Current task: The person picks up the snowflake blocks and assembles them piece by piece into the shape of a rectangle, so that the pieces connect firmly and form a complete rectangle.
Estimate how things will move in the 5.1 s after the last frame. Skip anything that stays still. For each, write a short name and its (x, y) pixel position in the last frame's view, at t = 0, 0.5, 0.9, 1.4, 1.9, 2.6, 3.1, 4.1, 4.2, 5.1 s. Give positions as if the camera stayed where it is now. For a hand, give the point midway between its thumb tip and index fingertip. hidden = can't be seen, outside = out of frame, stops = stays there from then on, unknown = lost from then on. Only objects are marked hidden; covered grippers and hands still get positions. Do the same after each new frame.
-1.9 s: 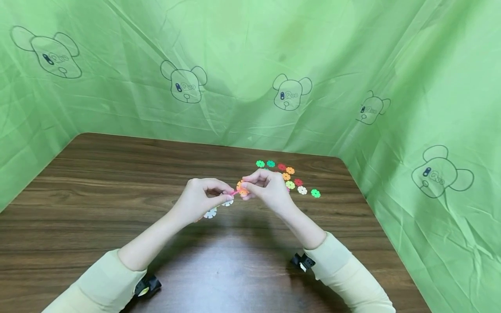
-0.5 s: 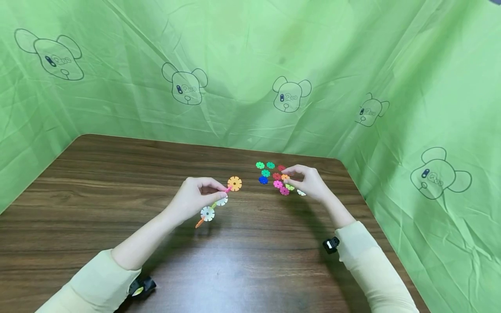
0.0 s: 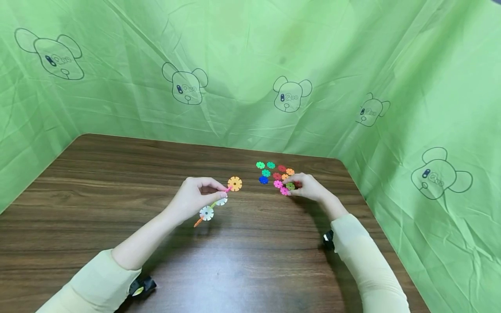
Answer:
pink snowflake block: (285, 191) (285, 191) (286, 190) (283, 179) (276, 170) (257, 174) (249, 179) (242, 183) (241, 185) (236, 178)
right hand: (285, 189) (287, 191) (288, 190) (285, 178) (276, 170) (257, 174) (246, 182) (239, 186) (239, 187) (247, 177)

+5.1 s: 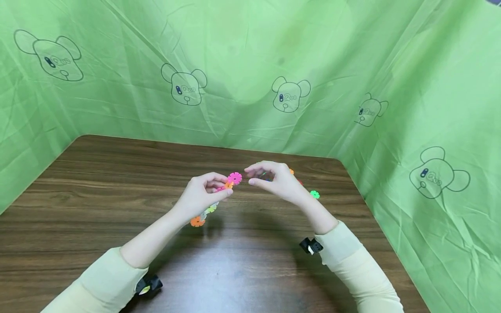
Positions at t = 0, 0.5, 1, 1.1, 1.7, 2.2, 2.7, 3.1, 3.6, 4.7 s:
pink snowflake block: (235, 178) (228, 176) (218, 176) (216, 175) (212, 175) (213, 175) (212, 174) (214, 174) (215, 173) (223, 174)
green snowflake block: (315, 195) (315, 195) (315, 195) (315, 195) (315, 195) (314, 194) (315, 193) (315, 189) (308, 176) (273, 169)
left hand: (229, 188) (224, 186) (217, 186) (216, 184) (210, 178) (211, 179) (210, 178) (212, 178) (214, 177) (221, 178)
right hand: (246, 177) (277, 170) (301, 175) (304, 177) (315, 189) (315, 194) (315, 194) (316, 189) (309, 176) (272, 166)

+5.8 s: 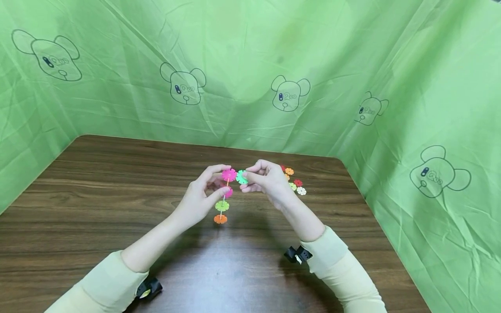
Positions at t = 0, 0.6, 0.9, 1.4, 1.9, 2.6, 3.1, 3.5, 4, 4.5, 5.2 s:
chain of connected snowflake blocks: (224, 200) (225, 203) (219, 196) (221, 197) (221, 197) (215, 202) (209, 210) (213, 210) (213, 206) stops
pink snowflake block: (229, 175) (229, 179) (228, 181) (229, 180) (230, 182) (223, 181) (215, 181) stops
green snowflake block: (243, 177) (239, 181) (237, 182) (238, 182) (237, 185) (232, 183) (225, 184) (224, 181) stops
left hand: (227, 181) (225, 179) (224, 182) (224, 181) (225, 182) (219, 180) (211, 179) stops
right hand: (243, 174) (241, 178) (235, 178) (235, 178) (235, 180) (254, 175) (280, 174) (295, 178) (303, 187) (300, 191) (300, 192)

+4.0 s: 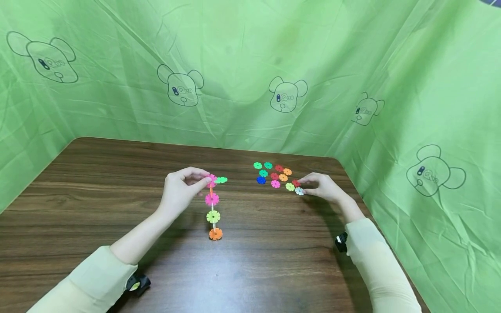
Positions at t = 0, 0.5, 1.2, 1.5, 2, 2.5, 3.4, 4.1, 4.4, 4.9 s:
chain of connected snowflake blocks: (212, 208) (212, 207) (213, 207) (214, 206) (215, 206) (215, 205) (218, 206) (220, 208) stops
pink snowflake block: (211, 180) (211, 179) (212, 180) (213, 179) (214, 178) (214, 178) (219, 180) stops
white snowflake block: (300, 190) (299, 190) (301, 190) (300, 187) (293, 179) (283, 172) (250, 173) (242, 181) stops
left hand: (207, 179) (207, 178) (208, 178) (209, 176) (209, 178) (209, 176) (216, 178) (218, 180) (219, 183) (219, 184)
right hand: (301, 188) (298, 191) (299, 192) (298, 190) (290, 180) (279, 174) (246, 172) (239, 180) stops

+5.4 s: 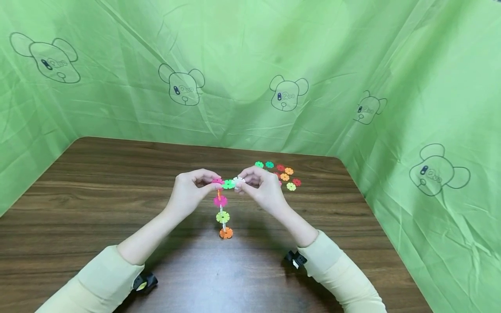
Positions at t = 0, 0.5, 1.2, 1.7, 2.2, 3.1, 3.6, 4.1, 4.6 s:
chain of connected snowflake blocks: (222, 210) (220, 209) (212, 208) (211, 206) (213, 205) (215, 204) (215, 204) (211, 203) (212, 200)
pink snowflake block: (218, 182) (217, 181) (213, 180) (213, 178) (213, 177) (214, 176) (212, 176) stops
white snowflake block: (238, 183) (237, 183) (232, 182) (232, 179) (232, 179) (233, 178) stops
pink snowflake block: (277, 183) (277, 183) (277, 183) (277, 183) (276, 182) (278, 183) (279, 182) (277, 177) (273, 169)
left hand: (219, 183) (216, 182) (212, 178) (211, 176) (213, 176) stops
right hand: (235, 183) (245, 178) (274, 176) (276, 180) (274, 184) (277, 186) (277, 185) (276, 177) (268, 168)

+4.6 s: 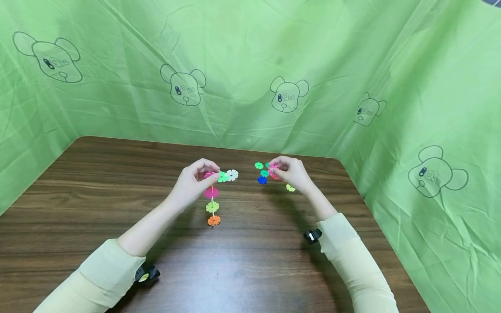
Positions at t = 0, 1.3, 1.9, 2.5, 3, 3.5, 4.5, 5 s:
pink snowflake block: (273, 170) (248, 176) (245, 181) (245, 182) (245, 184) (246, 182) (240, 177) (235, 176)
left hand: (216, 174) (223, 176) (228, 180) (228, 181) (228, 182) (229, 181) (221, 178) (217, 178)
right hand: (269, 169) (246, 173) (242, 176) (240, 178) (239, 179) (241, 178) (275, 166) (289, 178)

